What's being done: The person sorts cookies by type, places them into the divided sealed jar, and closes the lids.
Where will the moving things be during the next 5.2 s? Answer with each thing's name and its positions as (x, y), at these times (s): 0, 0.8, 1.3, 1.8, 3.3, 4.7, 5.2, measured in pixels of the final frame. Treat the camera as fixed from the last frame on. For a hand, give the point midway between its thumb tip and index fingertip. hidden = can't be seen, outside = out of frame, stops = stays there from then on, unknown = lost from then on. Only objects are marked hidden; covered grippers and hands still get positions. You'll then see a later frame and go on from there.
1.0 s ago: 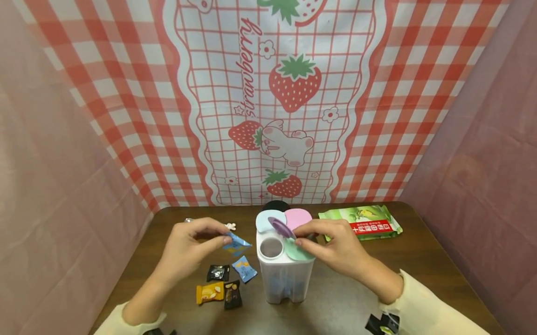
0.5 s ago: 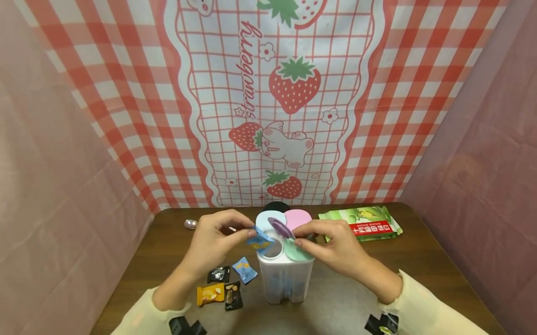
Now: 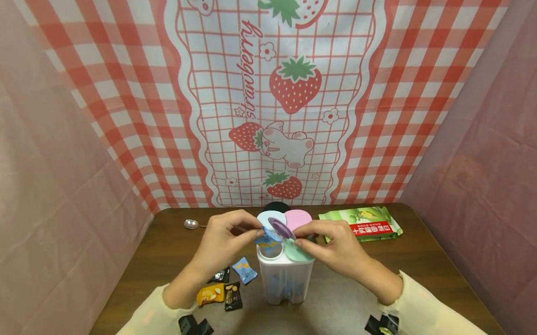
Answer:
black cookie packet: (221, 275) hidden hidden hidden (219, 275) (218, 270) (212, 265)
left hand: (263, 230) (270, 241) (272, 243) (274, 249) (215, 263) (216, 269) (207, 255)

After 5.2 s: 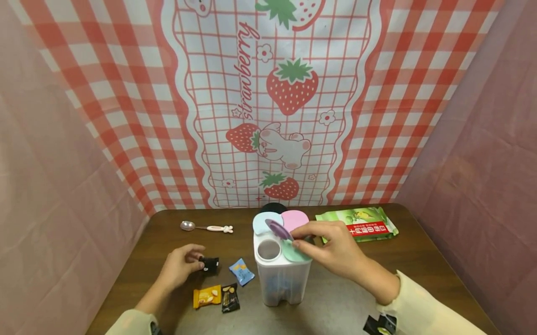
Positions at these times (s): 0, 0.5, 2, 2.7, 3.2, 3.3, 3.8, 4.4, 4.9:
black cookie packet: (209, 266) (216, 246) (269, 246) (273, 251) hidden hidden hidden hidden hidden
left hand: (204, 256) (211, 240) (267, 238) (273, 248) (270, 249) (270, 248) (244, 251) (210, 277) (202, 291)

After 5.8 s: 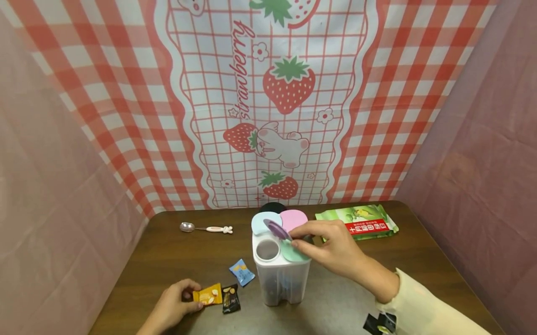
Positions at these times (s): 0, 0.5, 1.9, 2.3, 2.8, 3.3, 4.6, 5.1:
yellow cookie packet: (207, 296) (202, 294) (249, 237) (262, 242) (265, 247) (265, 250) (267, 255) (267, 256)
left hand: (202, 297) (198, 296) (238, 230) (253, 235) (262, 243) (266, 247) (265, 255) (265, 258)

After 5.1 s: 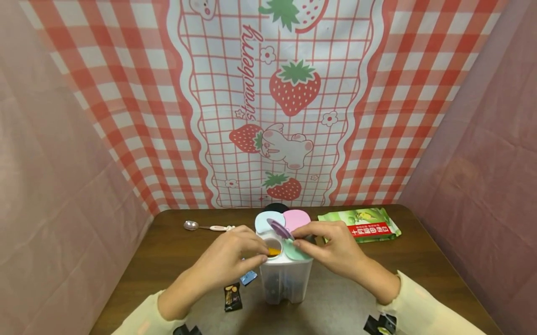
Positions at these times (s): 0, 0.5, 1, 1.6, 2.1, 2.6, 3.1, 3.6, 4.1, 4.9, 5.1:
blue cookie packet: (248, 277) (248, 277) (248, 277) (245, 268) (246, 268) (244, 269) (240, 264) (235, 244) (239, 225) (266, 231) (271, 233)
left hand: (269, 256) (257, 243) (236, 250) (238, 259) (240, 263) (238, 266) (233, 259) (228, 238) (228, 223) (253, 230) (258, 232)

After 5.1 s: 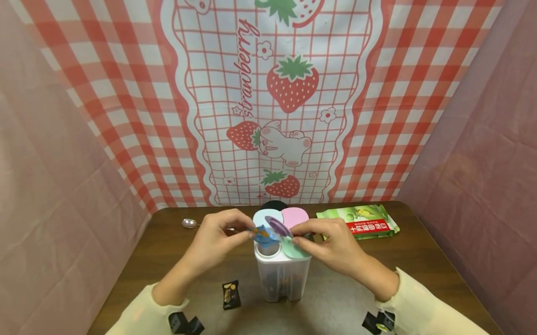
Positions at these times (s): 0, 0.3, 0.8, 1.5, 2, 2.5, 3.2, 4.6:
blue cookie packet: (265, 235) (267, 241) (269, 246) (271, 248) (271, 249) hidden hidden hidden
left hand: (256, 231) (258, 234) (266, 245) (268, 248) (270, 258) (261, 251) (238, 276) (233, 289)

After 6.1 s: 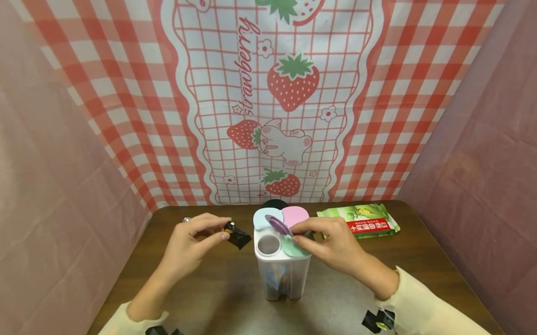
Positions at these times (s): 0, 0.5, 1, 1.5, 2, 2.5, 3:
black and gold cookie packet: (237, 235) (262, 232) (269, 242) (271, 246) hidden hidden hidden
left hand: (230, 227) (254, 225) (266, 234) (271, 241) (270, 245) (271, 224) (271, 227)

